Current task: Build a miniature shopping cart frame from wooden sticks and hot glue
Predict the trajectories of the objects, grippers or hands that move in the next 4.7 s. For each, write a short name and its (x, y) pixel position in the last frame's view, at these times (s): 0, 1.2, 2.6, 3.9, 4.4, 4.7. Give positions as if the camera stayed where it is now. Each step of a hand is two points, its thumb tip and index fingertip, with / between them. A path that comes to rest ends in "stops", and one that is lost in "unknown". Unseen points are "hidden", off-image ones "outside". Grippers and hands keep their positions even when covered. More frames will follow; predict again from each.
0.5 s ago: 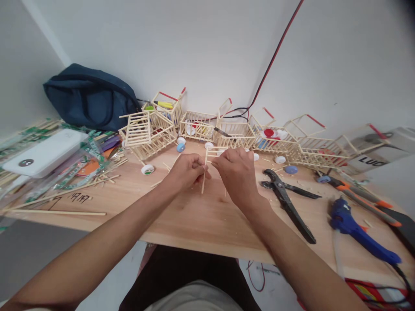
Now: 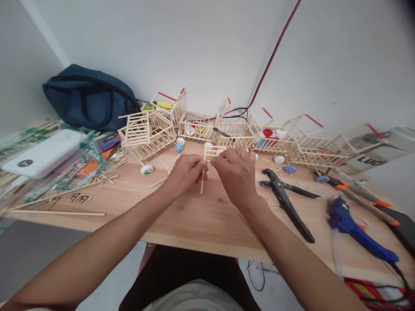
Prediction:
small ladder-shaped wooden stick frame: (214, 158) (217, 158) (219, 158) (224, 154) stops
left hand: (209, 162)/(208, 173) (210, 163)/(209, 178) (212, 165)/(209, 181) (214, 165)/(216, 165) (222, 161)/(217, 166) (220, 163)/(216, 171)
right hand: (213, 161)/(215, 166) (219, 162)/(217, 160) (220, 159)/(215, 167) (225, 156)/(220, 164) stops

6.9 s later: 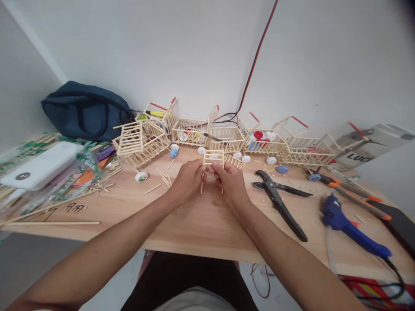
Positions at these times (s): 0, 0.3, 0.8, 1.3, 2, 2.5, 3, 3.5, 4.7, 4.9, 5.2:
left hand: (204, 167)/(207, 178) (206, 167)/(206, 179) (205, 166)/(203, 168) (206, 166)/(204, 168) (204, 168)/(203, 170) (203, 168)/(202, 170) (203, 167)/(202, 171) (204, 167)/(202, 171) (201, 169)/(202, 180) stops

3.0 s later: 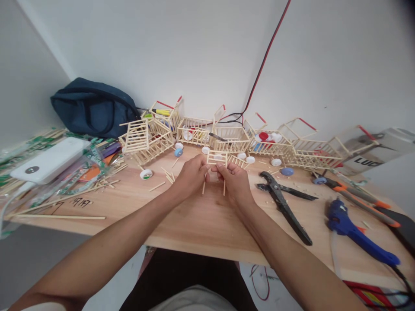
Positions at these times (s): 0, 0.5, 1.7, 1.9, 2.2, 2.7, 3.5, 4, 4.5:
small ladder-shaped wooden stick frame: (216, 162) (216, 161) (214, 162) (214, 163) (215, 162) (214, 162) (214, 162) (210, 158) (216, 175)
short wooden stick: (215, 165) (215, 165) (214, 166) (214, 166) (214, 166) (214, 165) (213, 165) (224, 161) (243, 149)
left hand: (208, 167)/(207, 170) (209, 166)/(207, 170) (206, 168)/(206, 179) (206, 168)/(206, 179) (203, 168)/(206, 179) (204, 168)/(205, 178) (205, 167)/(209, 166) (203, 163)/(200, 160) (207, 175)/(203, 180)
right hand: (217, 163)/(215, 168) (217, 163)/(214, 167) (215, 164)/(214, 166) (215, 163)/(213, 167) (216, 164)/(213, 167) (216, 164)/(214, 168) (216, 164)/(215, 167) (227, 160)/(224, 162) (248, 151)/(247, 149)

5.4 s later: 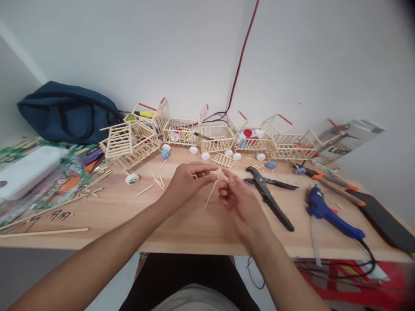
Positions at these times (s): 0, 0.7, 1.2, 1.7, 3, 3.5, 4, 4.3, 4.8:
blue hot glue gun: (324, 211) (325, 209) (332, 211) (329, 197) (258, 184) stops
short wooden stick: (213, 171) (212, 174) (209, 173) (207, 172) stops
right hand: (228, 174)/(224, 170) (325, 216)/(328, 206) (325, 215)/(340, 218) (318, 201)/(301, 198) (260, 193)/(250, 206) stops

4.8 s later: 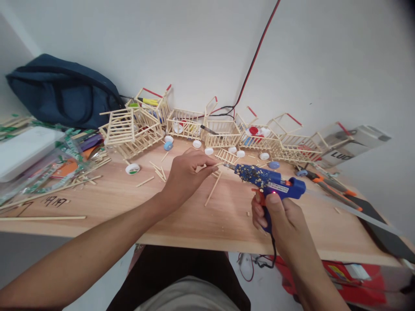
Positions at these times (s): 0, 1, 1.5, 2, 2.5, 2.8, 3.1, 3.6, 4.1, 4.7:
blue hot glue gun: (270, 183) (316, 195) (322, 211) (325, 213) stops
short wooden stick: (211, 166) (207, 157) (210, 156) (214, 158) (213, 155) (228, 158) (221, 159) (215, 161) (213, 162) (213, 165)
short wooden stick: hidden hidden hidden hidden hidden (189, 171) (195, 169) (210, 165) (210, 167) (210, 168)
left hand: (218, 166)/(219, 170) (215, 160)/(218, 159) (216, 163)/(210, 159) (219, 165)/(212, 162) (209, 156)/(207, 152) (183, 163)/(187, 163) (189, 168)/(191, 171) (215, 167)/(209, 170) (215, 168)/(209, 171) (214, 171)/(209, 172)
right hand: (266, 193)/(257, 207) (312, 203)/(316, 191) (318, 216)/(328, 205) unknown

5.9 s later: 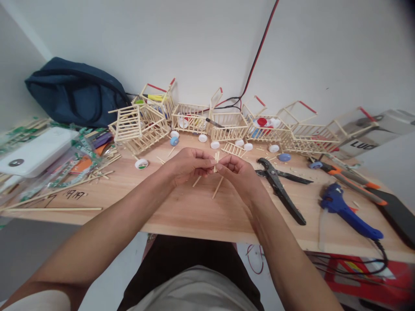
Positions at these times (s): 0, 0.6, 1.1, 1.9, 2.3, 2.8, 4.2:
small ladder-shaped wooden stick frame: (215, 170) (215, 170) (215, 170) (216, 159) (218, 157) (218, 157) (222, 153)
short wooden stick: (219, 157) (226, 154) (229, 155) (221, 162) (219, 163) (219, 164) (218, 156)
short wooden stick: (215, 162) (194, 146) (199, 144) stops
left hand: (219, 163)/(214, 165) (197, 150)/(194, 150) (202, 161)/(198, 163) (208, 161)/(208, 161) (210, 160)/(209, 162) (210, 160)/(209, 163) (217, 158)/(211, 163)
right hand: (215, 166)/(219, 166) (224, 161)/(227, 161) (228, 161)/(230, 162) (227, 164)/(226, 165) (228, 163)/(226, 165) (226, 163)/(225, 166) (226, 159)/(224, 163)

